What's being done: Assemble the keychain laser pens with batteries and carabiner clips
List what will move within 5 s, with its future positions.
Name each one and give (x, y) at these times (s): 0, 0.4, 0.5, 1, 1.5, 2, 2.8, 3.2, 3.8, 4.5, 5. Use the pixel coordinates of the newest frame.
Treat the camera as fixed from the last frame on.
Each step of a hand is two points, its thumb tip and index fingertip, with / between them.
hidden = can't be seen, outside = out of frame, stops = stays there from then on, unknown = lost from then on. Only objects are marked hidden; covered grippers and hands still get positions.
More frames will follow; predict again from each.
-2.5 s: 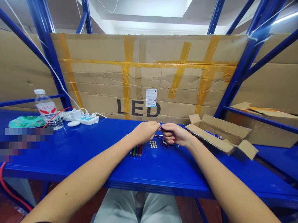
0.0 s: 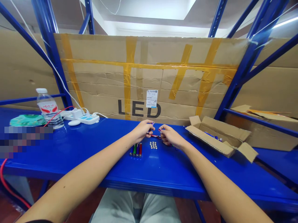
blue laser pen: (151, 128) (154, 125) (155, 125) (155, 125) (159, 127) stops
blue carabiner clip with end cap: (160, 130) (161, 125) (161, 124) (162, 124) (162, 126) (161, 126) hidden hidden hidden hidden hidden
left hand: (154, 128)/(155, 122) (154, 125)/(156, 128) (155, 126)/(157, 128) (156, 127)/(158, 127) (159, 129)/(160, 129) (156, 126)/(157, 126) (156, 125)/(157, 122) (150, 117)/(155, 117) (140, 109)/(151, 116) (142, 110)/(152, 117) (142, 110)/(153, 118)
right hand: (158, 130)/(160, 130) (160, 128)/(158, 123) (160, 128)/(158, 122) (162, 127)/(158, 124) (161, 127)/(158, 125) (159, 128)/(157, 125) (159, 127)/(158, 131) (160, 127)/(159, 130) stops

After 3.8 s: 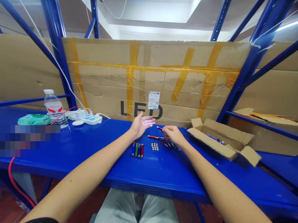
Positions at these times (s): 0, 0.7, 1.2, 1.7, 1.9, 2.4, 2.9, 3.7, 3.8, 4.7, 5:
left hand: (143, 111)/(153, 117) (144, 112)/(154, 119) (144, 112)/(155, 119) (144, 113)/(155, 120) (144, 113)/(155, 120) (144, 113)/(155, 120) (145, 114)/(155, 120) (146, 114)/(154, 121) (146, 114)/(154, 121) (156, 130)/(158, 128) (153, 128)/(154, 128)

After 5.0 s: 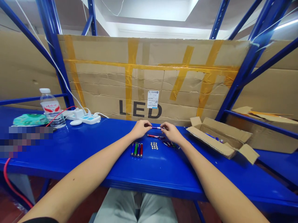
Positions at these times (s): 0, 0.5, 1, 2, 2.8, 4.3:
blue laser pen: (155, 128) (155, 128) (153, 134) (153, 135) (152, 135) hidden
blue carabiner clip with end cap: (162, 128) (161, 129) (160, 136) (160, 136) (162, 137) hidden
left hand: (152, 127)/(153, 127) (152, 128)/(153, 127) (150, 132)/(151, 133) (153, 137)/(152, 135) (142, 142)/(142, 143) unknown
right hand: (162, 129)/(159, 127) (161, 128)/(161, 130) (159, 133)/(160, 135) (161, 133)/(160, 135) (144, 148)/(140, 151) (164, 133)/(161, 130)

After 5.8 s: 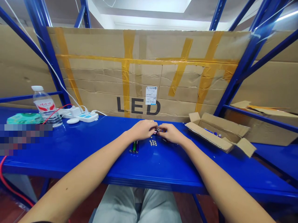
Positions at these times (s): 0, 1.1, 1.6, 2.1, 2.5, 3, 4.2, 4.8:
left hand: (153, 129)/(156, 130) (153, 129)/(162, 126) (156, 132)/(167, 126) (148, 129)/(150, 130) (148, 136)/(150, 137) (154, 128)/(156, 128) (151, 137)/(151, 139) (156, 129)/(159, 129)

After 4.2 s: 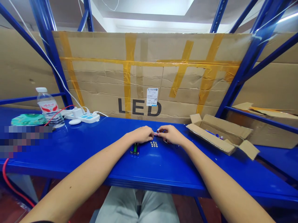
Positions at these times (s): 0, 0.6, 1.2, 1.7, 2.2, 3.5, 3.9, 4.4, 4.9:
red laser pen: (159, 131) (159, 130) (159, 130) (158, 127) (159, 127) (163, 128) (160, 127) (154, 125) (141, 117)
left hand: (151, 139)/(152, 140) (157, 130)/(160, 130) (145, 135)/(146, 137) (157, 126)/(156, 127) (158, 126)/(158, 128) (158, 126)/(158, 128) (158, 127)/(158, 129) (156, 125)/(155, 127) (145, 112)/(145, 111)
right hand: (157, 134)/(158, 135) (157, 133)/(158, 134) (157, 132)/(156, 133) (159, 131)/(155, 127) (160, 128)/(160, 131) (161, 129)/(163, 128) (160, 128)/(160, 130) (160, 126)/(159, 127) (165, 142)/(165, 142)

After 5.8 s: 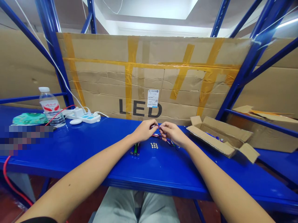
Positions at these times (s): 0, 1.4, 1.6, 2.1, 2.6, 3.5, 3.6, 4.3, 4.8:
red laser pen: (154, 126) (157, 125) (157, 127) stops
left hand: (158, 127)/(158, 128) (154, 123)/(154, 124) (157, 125)/(157, 125) (158, 121)/(159, 124) (140, 110)/(152, 117) (142, 110)/(153, 118) (142, 110)/(152, 118) (142, 110)/(154, 118) (144, 111)/(155, 119)
right hand: (160, 127)/(163, 129) (165, 125)/(165, 128) (160, 127)/(159, 131) (161, 128)/(162, 131) (163, 127)/(162, 132) (164, 127)/(163, 133) (163, 126)/(163, 133) (164, 125)/(167, 133) (163, 126)/(162, 133)

